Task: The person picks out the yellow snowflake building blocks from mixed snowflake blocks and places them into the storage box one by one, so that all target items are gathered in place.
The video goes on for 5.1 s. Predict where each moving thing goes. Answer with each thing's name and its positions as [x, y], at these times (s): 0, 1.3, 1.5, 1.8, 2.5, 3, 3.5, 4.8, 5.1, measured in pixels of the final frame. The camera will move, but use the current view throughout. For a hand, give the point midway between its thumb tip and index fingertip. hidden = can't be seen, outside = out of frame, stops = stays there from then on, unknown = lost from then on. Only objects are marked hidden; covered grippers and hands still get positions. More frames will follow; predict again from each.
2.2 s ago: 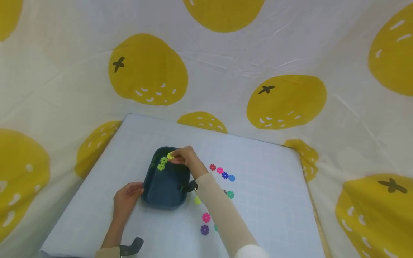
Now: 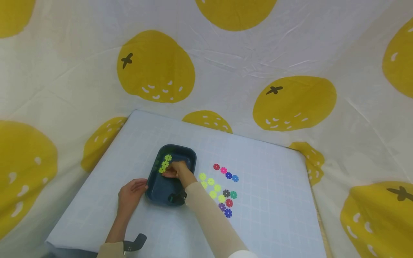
right hand: [163, 170] [168, 163] [170, 160] [173, 155] [187, 151] [193, 154] [206, 152] [214, 164] [213, 165]

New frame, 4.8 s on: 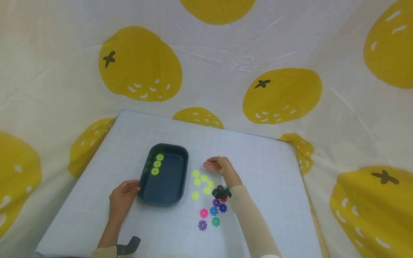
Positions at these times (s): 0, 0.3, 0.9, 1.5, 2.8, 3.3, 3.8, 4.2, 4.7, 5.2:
yellow snowflake block: [196, 173] [196, 173] [196, 173] [196, 173] [194, 175] [194, 175] [194, 174] [195, 172] [202, 162] [206, 154]
right hand: [206, 161] [206, 162] [204, 164] [202, 167] [194, 172] [194, 173] [193, 172] [195, 171] [202, 161] [206, 152]

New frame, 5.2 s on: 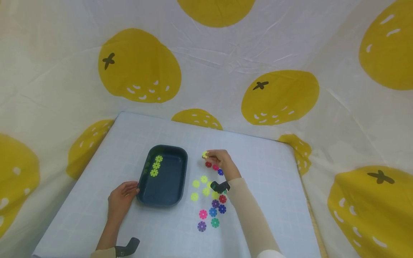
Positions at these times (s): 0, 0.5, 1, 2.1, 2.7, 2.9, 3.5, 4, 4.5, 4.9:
yellow snowflake block: [205, 155] [200, 150] [194, 145] [158, 155] [150, 172] [149, 177] [152, 178] stops
right hand: [206, 153] [201, 148] [193, 143] [157, 154] [150, 171] [149, 175] [151, 177] [152, 178] [151, 180] [150, 181]

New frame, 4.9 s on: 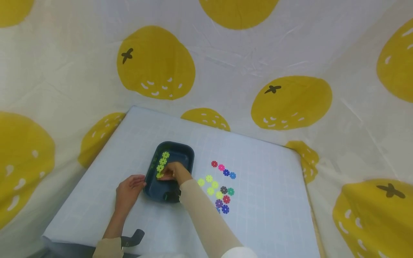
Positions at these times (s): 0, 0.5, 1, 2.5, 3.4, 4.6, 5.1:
right hand: [158, 175] [158, 174] [159, 174] [176, 151] [214, 151] [224, 168] [220, 171]

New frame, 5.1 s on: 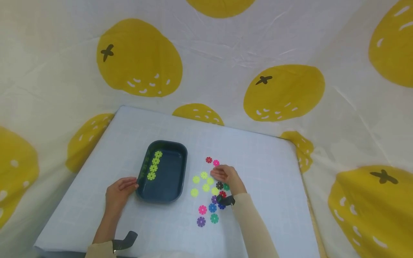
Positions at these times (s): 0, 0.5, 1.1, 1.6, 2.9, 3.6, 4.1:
yellow snowflake block: [204, 175] [204, 175] [204, 175] [203, 176] [205, 174] [208, 167] [213, 161]
right hand: [215, 168] [211, 170] [206, 174] [204, 175] [206, 172] [210, 166] [214, 159]

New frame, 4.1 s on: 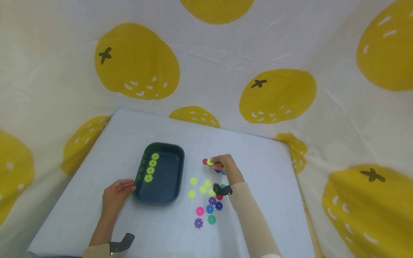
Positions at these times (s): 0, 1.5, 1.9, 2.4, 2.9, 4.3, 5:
yellow snowflake block: [210, 162] [180, 150] [170, 149] [162, 158] [154, 170] [145, 185] [146, 186]
right hand: [210, 160] [180, 147] [169, 147] [161, 156] [153, 169] [147, 185] [151, 180]

